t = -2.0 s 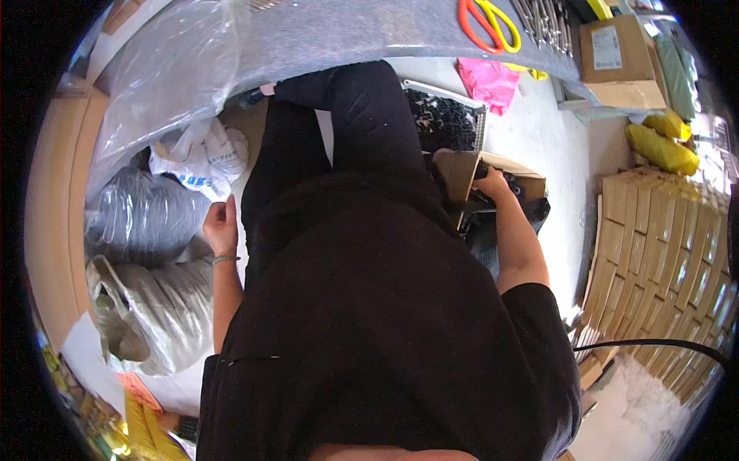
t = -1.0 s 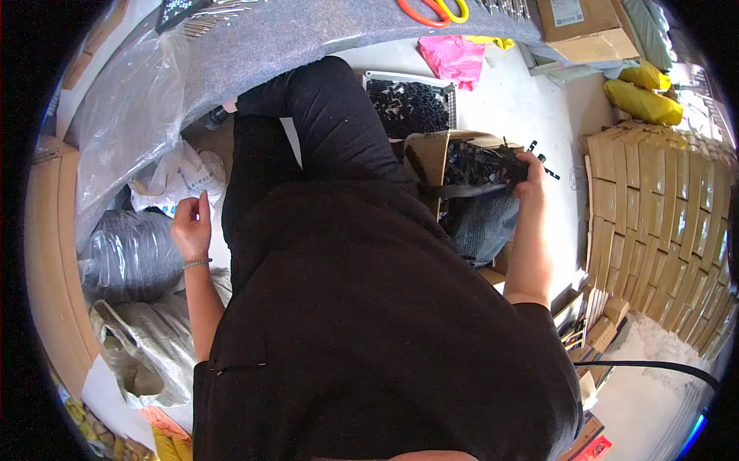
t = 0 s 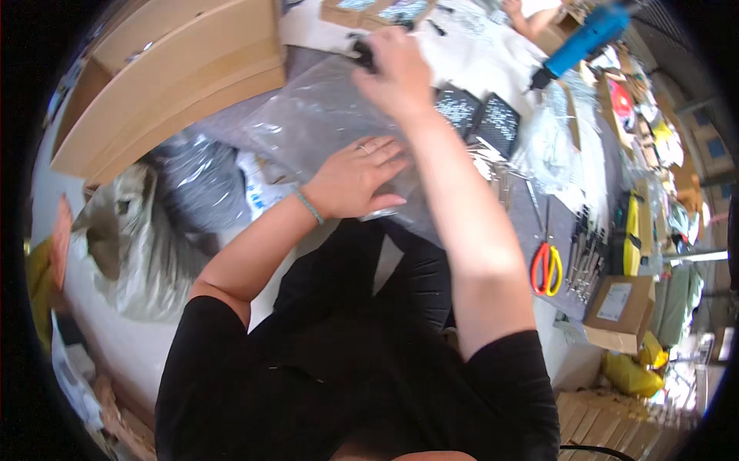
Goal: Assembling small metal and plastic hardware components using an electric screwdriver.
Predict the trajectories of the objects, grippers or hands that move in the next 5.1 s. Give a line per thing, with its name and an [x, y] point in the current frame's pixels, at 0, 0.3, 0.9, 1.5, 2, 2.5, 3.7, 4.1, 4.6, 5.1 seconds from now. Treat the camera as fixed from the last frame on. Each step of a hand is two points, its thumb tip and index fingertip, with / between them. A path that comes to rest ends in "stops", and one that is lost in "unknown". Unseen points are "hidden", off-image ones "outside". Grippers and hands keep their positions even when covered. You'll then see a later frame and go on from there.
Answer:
bunch of black plastic parts: [365, 53] [356, 89] [365, 99] stops
bunch of metal tubes: hidden hidden hidden hidden hidden hidden [133, 50] hidden [520, 164] [490, 175]
left hand: [400, 199]/[403, 162] [428, 199]/[423, 144] [184, 144]/[171, 124] [190, 66]/[172, 68] [180, 90]/[182, 70] [182, 94]/[184, 83] [130, 63]/[137, 50] unknown
right hand: [361, 71]/[368, 43] [368, 109]/[362, 64] [378, 150]/[374, 126] [441, 195]/[441, 179] [436, 195]/[440, 179] [441, 190]/[443, 177] [441, 191]/[441, 180] [450, 188]/[452, 176] [537, 222]/[540, 215] [540, 203]/[543, 194]

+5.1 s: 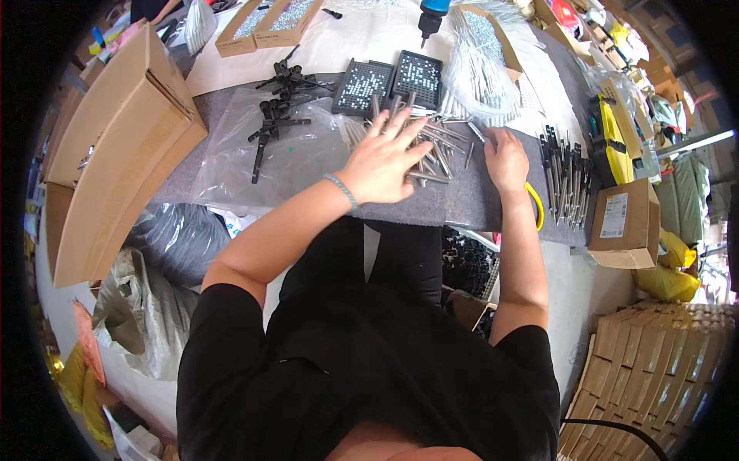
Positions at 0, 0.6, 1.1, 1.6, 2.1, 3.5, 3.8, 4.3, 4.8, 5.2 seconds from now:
bunch of metal tubes: [411, 138] [388, 127] stops
thin metal rod: hidden hidden [495, 71] [476, 125] [404, 144] [393, 156] [392, 156] [390, 155] [467, 144] [454, 157]
left hand: [406, 180]/[430, 144] [407, 205]/[416, 173] [400, 200]/[408, 175] [433, 161]/[437, 146] [399, 153]/[407, 154] [382, 153]/[396, 152] [384, 154]/[398, 154] [383, 154]/[397, 153] [387, 129]/[391, 127] [395, 129]/[385, 126]
right hand: [490, 142]/[490, 133] [482, 103]/[486, 103] [498, 78]/[497, 85] [479, 124]/[469, 129] [413, 176]/[407, 174] [418, 176]/[415, 172] [414, 175]/[415, 171] [412, 175]/[415, 170] [480, 170]/[477, 168] [471, 187]/[470, 184]

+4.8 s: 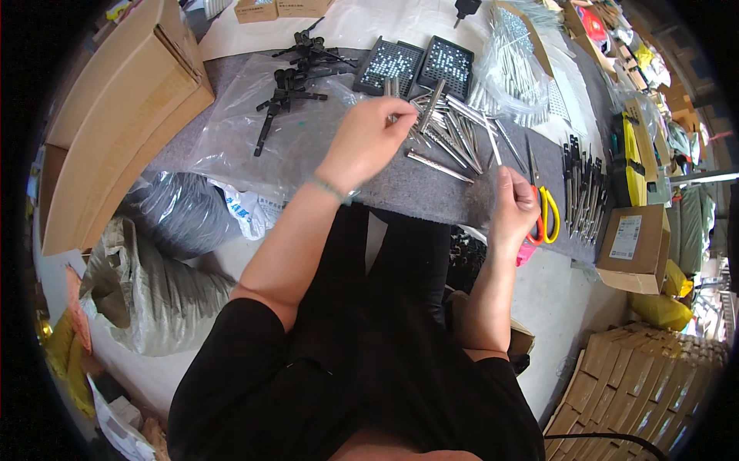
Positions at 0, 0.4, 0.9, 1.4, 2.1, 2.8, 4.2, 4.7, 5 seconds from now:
thin metal rod: [493, 141] [479, 153] [479, 150] [450, 150] [418, 166] [374, 136] hidden hidden [328, 123]
slotted metal tube: [432, 105] [432, 105] [434, 99] [378, 122] [360, 117] [367, 130] [389, 164] [390, 159] [384, 155]
left hand: [412, 113]/[415, 112] [417, 115]/[406, 111] [431, 113]/[416, 104] [377, 128]/[379, 115] [350, 126]/[353, 109] [353, 121]/[353, 107] [381, 150]/[387, 136] [379, 153]/[392, 146] [364, 145]/[375, 139]
right hand: [504, 170]/[501, 167] [494, 186]/[492, 183] [492, 186]/[491, 183] [475, 189]/[478, 182] [447, 196]/[452, 193] [398, 166]/[410, 155] [399, 191]/[411, 185] [401, 188]/[413, 168] [416, 196]/[423, 182]

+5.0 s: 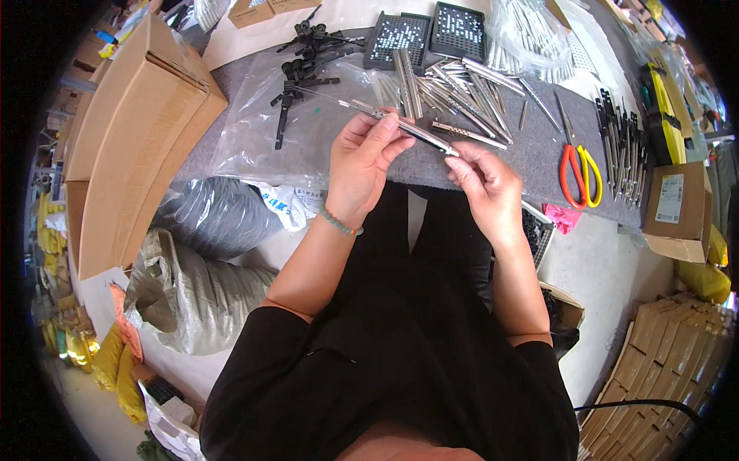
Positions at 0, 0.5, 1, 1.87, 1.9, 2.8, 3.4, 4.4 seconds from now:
slotted metal tube: [404, 127] [401, 132] [402, 134] [414, 138] stops
short metal pin: [523, 114] [523, 114] [523, 114] [523, 114] [523, 114] [523, 114] [528, 109] [461, 138]
left hand: [384, 120]/[395, 113] [387, 122]/[391, 123] [390, 126]/[393, 125] [420, 145]/[424, 130] [422, 142]/[425, 128] [430, 142]/[428, 130] stops
right hand: [448, 166]/[453, 151] [439, 168]/[450, 147] [436, 171]/[447, 153] [441, 147]/[447, 135] [442, 144]/[448, 133] [447, 144]/[449, 131] [528, 112]/[539, 118] [452, 145]/[454, 129]

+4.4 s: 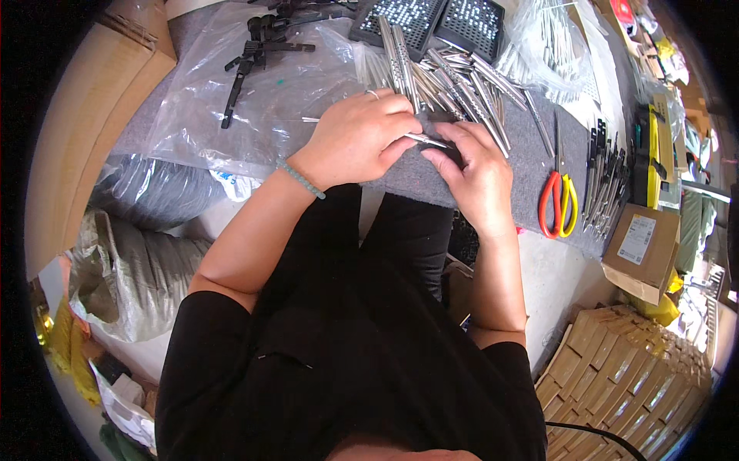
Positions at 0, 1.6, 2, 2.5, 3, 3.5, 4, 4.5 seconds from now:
blue electric screwdriver: hidden hidden outside outside outside [563, 32] [553, 77] [551, 70]
left hand: [408, 145]/[413, 132] [408, 145]/[427, 133] [406, 152]/[426, 138] [407, 153]/[425, 141] [405, 153]/[426, 141] [410, 142]/[426, 130] [411, 144]/[418, 130] [409, 144]/[411, 134]

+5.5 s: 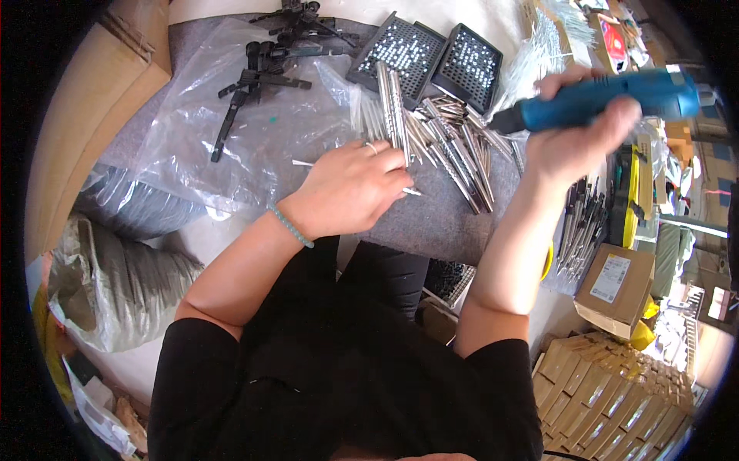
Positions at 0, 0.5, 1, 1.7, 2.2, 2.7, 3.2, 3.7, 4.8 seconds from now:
slotted metal tube: [372, 181] [371, 185] [370, 185] [372, 170] [377, 170] [377, 172] [374, 171] [374, 171] [348, 164]
blue electric screwdriver: [600, 100] [541, 8] [524, 3] [556, 105] [527, 146] [518, 142] [516, 136] [507, 130] hidden
left hand: [395, 196]/[398, 187] [393, 199]/[397, 188] [391, 199]/[397, 188] [397, 187]/[401, 170] [397, 186]/[399, 171] [396, 187]/[396, 173] [395, 185]/[395, 172] [396, 187]/[396, 173] [226, 128]/[218, 117]
right hand: [629, 104]/[591, 56] outside outside [611, 87]/[550, 60] [558, 111]/[513, 105] [542, 118]/[510, 98] [540, 121]/[499, 90] [561, 153]/[476, 91] [341, 160]/[337, 140]

